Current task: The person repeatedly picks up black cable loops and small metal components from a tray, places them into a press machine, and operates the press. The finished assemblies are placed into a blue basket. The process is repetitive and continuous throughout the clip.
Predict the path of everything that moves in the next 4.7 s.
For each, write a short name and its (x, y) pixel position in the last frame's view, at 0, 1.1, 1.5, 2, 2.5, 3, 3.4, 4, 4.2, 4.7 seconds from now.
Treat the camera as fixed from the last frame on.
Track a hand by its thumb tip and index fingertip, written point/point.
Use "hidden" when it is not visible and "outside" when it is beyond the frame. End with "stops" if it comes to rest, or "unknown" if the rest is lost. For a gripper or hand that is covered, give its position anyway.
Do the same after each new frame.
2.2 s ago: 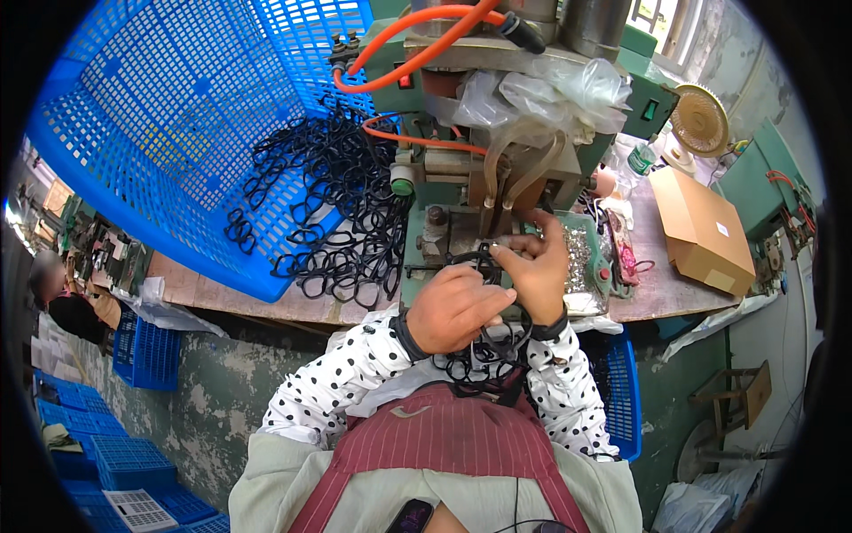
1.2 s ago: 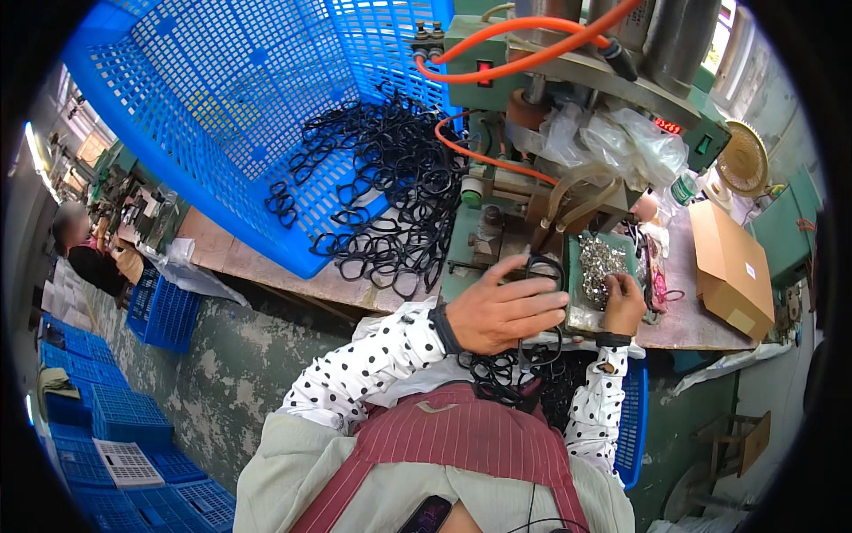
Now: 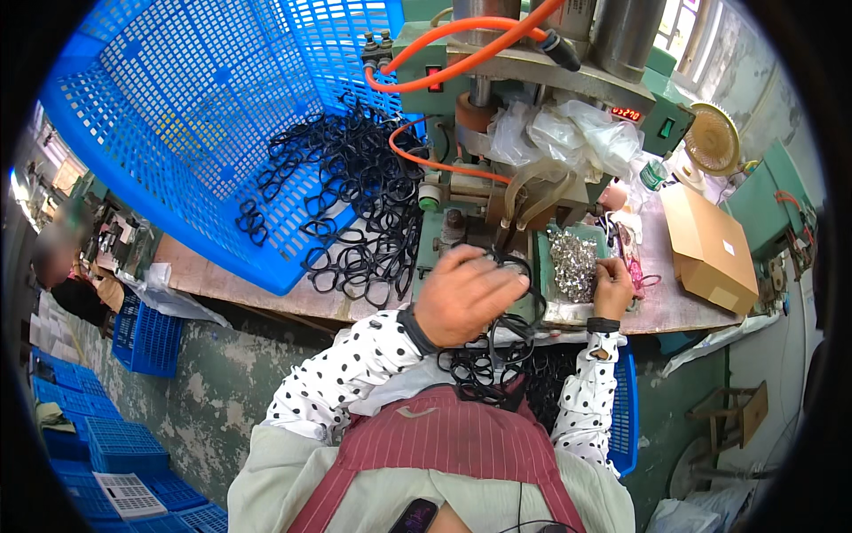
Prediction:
black eyeglass frame: (498, 293) (421, 190) (511, 311) (513, 308) (511, 311) (511, 311) hidden hidden hidden hidden
black eyeglass frame: hidden hidden hidden hidden (337, 232) (464, 274) (499, 302) (509, 310) stops
left hand: (496, 299)/(519, 279) (432, 202)/(441, 187) (495, 319)/(531, 308) (494, 320)/(525, 306) (330, 237)/(338, 232) (455, 289)/(480, 266) (497, 319)/(526, 303) (499, 329)/(533, 315) (501, 331)/(533, 313) (399, 279)/(406, 267)
right hand: (598, 266)/(600, 265) (504, 247)/(535, 217) (589, 256)/(603, 243) (585, 264)/(589, 268) (581, 269)/(583, 266) (543, 254)/(543, 241) (516, 252)/(536, 229) (579, 257)/(597, 243) (574, 271)/(586, 264) (587, 263)/(592, 261)

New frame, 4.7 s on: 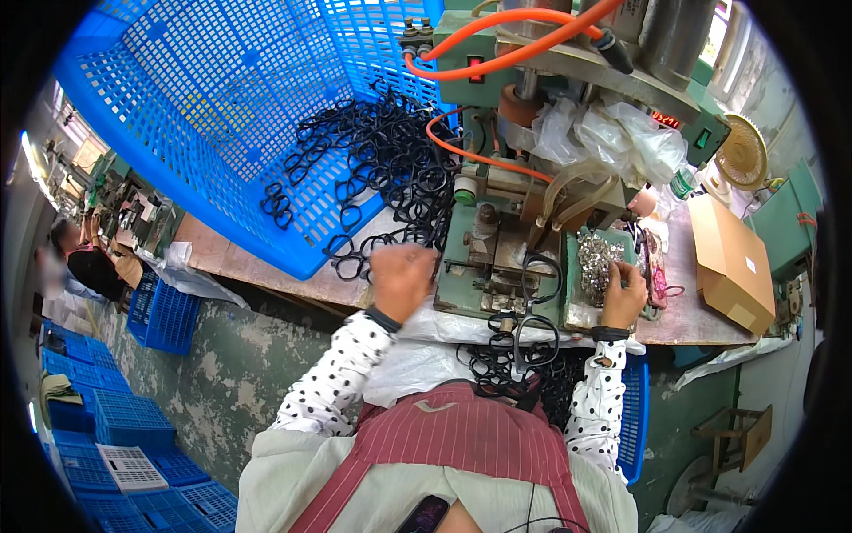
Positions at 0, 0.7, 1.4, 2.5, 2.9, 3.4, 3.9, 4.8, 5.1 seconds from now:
black eyeglass frame: hidden (456, 253) (518, 333) (530, 309) (530, 309) (530, 309) hidden hidden hidden
black eyeglass frame: hidden hidden hidden hidden hidden (368, 204) (456, 176) (529, 311) (535, 311)
left hand: (424, 271)/(432, 259) (459, 256)/(474, 234) (524, 340)/(557, 330) (437, 217)/(426, 214) (411, 213)/(397, 219) (376, 204)/(370, 201) (464, 194)/(468, 182) (522, 317)/(553, 309) (521, 321)/(551, 313)
right hand: (612, 266)/(617, 265) (580, 251)/(580, 241) (535, 244)/(564, 219) (607, 262)/(612, 263) (612, 262)/(615, 262) (607, 258)/(610, 254) (532, 251)/(554, 239) (611, 285)/(626, 278) (611, 271)/(614, 270)

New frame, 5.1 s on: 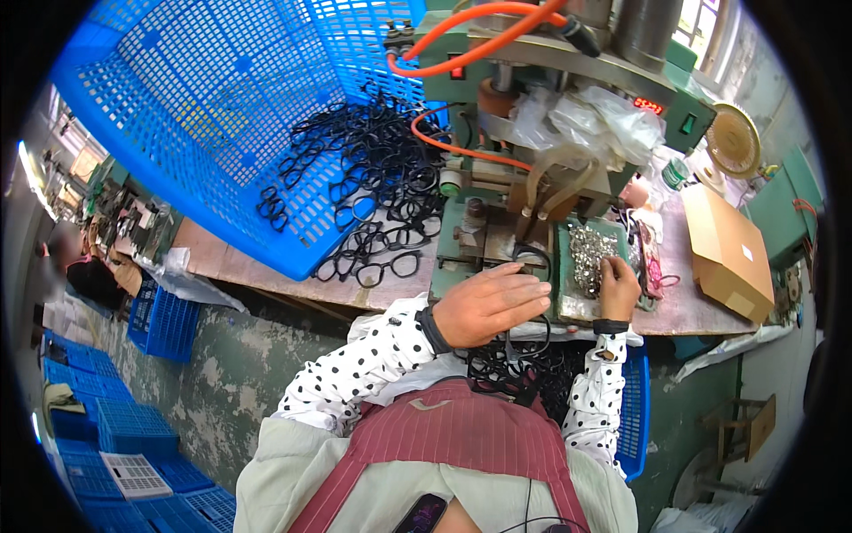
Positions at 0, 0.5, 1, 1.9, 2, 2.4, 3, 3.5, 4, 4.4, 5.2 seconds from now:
black eyeglass frame: hidden (361, 232) (436, 247) (522, 314) (516, 306) (513, 294) (529, 303) (528, 303) (528, 303) (528, 303) hidden
black eyeglass frame: hidden hidden hidden (341, 259) (341, 259) (341, 259) (341, 259) (332, 263) (327, 265) (350, 208) (528, 303)
left hand: (513, 313)/(543, 303) (366, 237)/(372, 233) (425, 241)/(432, 227) (515, 327)/(546, 317) (507, 293)/(530, 275) (502, 298)/(533, 283) (518, 317)/(550, 300) (332, 267)/(334, 255) (334, 274)/(326, 268) (353, 209)/(353, 212) (520, 314)/(547, 299)
right hand: (604, 263)/(608, 262) (606, 262)/(607, 258) (600, 259)/(602, 253) (522, 238)/(550, 211) (521, 238)/(551, 210) (546, 235)/(575, 209) (597, 256)/(603, 257) (606, 256)/(607, 252) (581, 250)/(583, 240) (535, 250)/(551, 229) (595, 267)/(611, 256)

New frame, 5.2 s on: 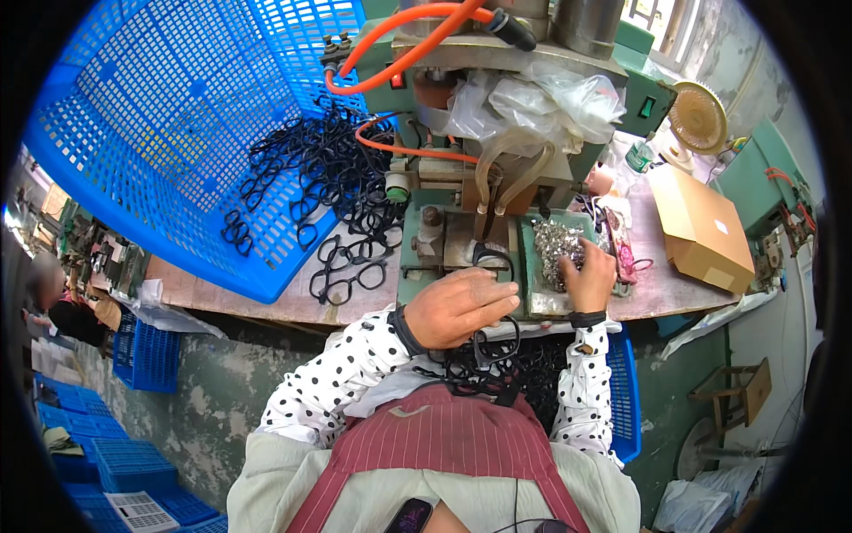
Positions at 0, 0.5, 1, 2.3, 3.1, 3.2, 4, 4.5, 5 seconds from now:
black eyeglass frame: (324, 268) (324, 268) (324, 261) (479, 304) (401, 178) (401, 178) (494, 307) stops
black eyeglass frame: (354, 282) (354, 282) (354, 282) (354, 282) (354, 282) (354, 282) (354, 282) (354, 282) (358, 305)
left hand: (489, 318)/(515, 301) (437, 299)/(452, 283) (322, 268)/(331, 258) (488, 317)/(510, 301) (399, 197)/(403, 184) (399, 196)/(403, 183) (481, 318)/(512, 303) (457, 329)/(474, 309) (339, 341)/(340, 327)
right hand: (565, 260)/(580, 247) (576, 249)/(581, 248) (571, 251)/(572, 248) (590, 249)/(593, 241) (481, 247)/(509, 226) (479, 246)/(509, 223) (582, 258)/(590, 251) stops

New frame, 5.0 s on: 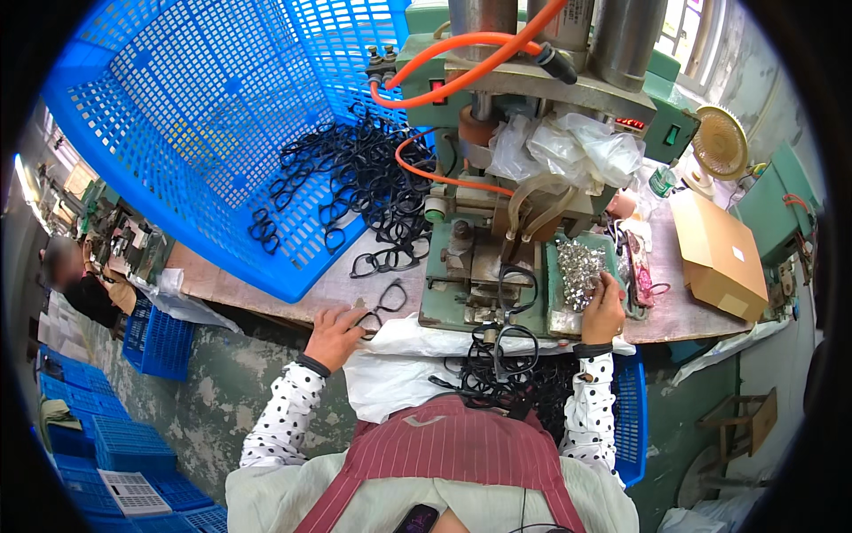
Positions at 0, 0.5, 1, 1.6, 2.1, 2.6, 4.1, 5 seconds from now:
black eyeglass frame: (381, 310) (380, 255) (415, 267) (495, 314) (512, 320) (516, 320) hidden hidden
black eyeglass frame: hidden hidden hidden hidden hidden hidden (424, 184) (512, 319)
left hand: (358, 344)/(360, 331) (388, 257)/(382, 255) (420, 268)/(421, 253) (487, 314)/(513, 297) (501, 325)/(533, 315) (390, 225)/(389, 221) (428, 203)/(435, 189) (501, 328)/(530, 318)
right hand: (601, 282)/(603, 274) (554, 267)/(554, 257) (510, 258)/(538, 231) (525, 253)/(553, 224) (579, 280)/(589, 271) (595, 272)/(598, 269) (507, 260)/(533, 243) (603, 287)/(616, 279)

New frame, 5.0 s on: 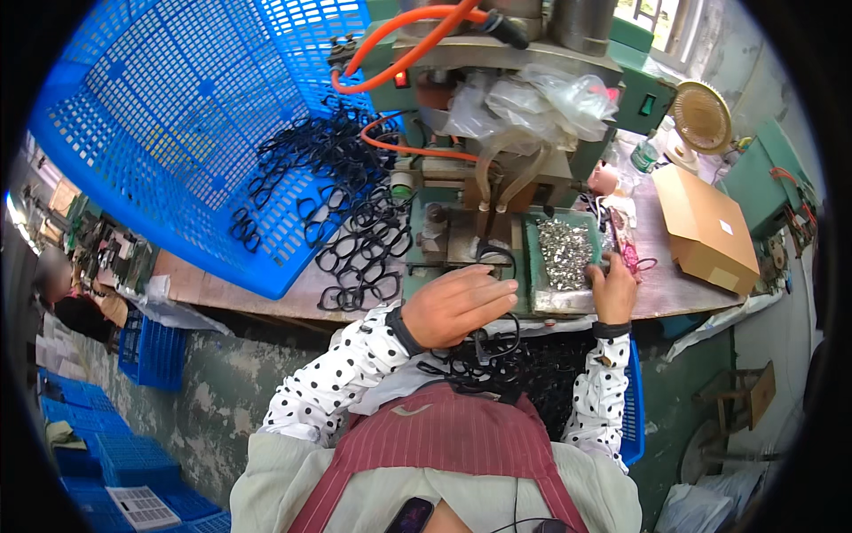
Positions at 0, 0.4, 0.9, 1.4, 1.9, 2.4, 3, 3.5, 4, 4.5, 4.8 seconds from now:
black eyeglass frame: hidden hidden (342, 247) (342, 211) (358, 227) (499, 302) (501, 301) (501, 301) (501, 301) hidden hidden
black eyeglass frame: hidden hidden hidden hidden hidden hidden hidden (367, 249) (466, 275) (487, 314) (502, 303)
left hand: (485, 310)/(514, 298) (478, 315)/(495, 299) (349, 247)/(341, 254) (351, 220)/(340, 213) (361, 226)/(361, 206) (487, 312)/(515, 299) (465, 314)/(475, 297) (363, 268)/(373, 245) (459, 285)/(484, 258) (485, 323)/(516, 308) (490, 319)/(524, 306)
right hand: (590, 266)/(603, 257) (588, 253)/(587, 251) (588, 256)/(588, 251) (523, 249)/(526, 231) (494, 241)/(520, 210) (576, 246)/(592, 235) (585, 245)/(588, 245) (576, 253)/(578, 250) (519, 255)/(521, 232) (493, 237)/(527, 203) (576, 239)/(593, 225)

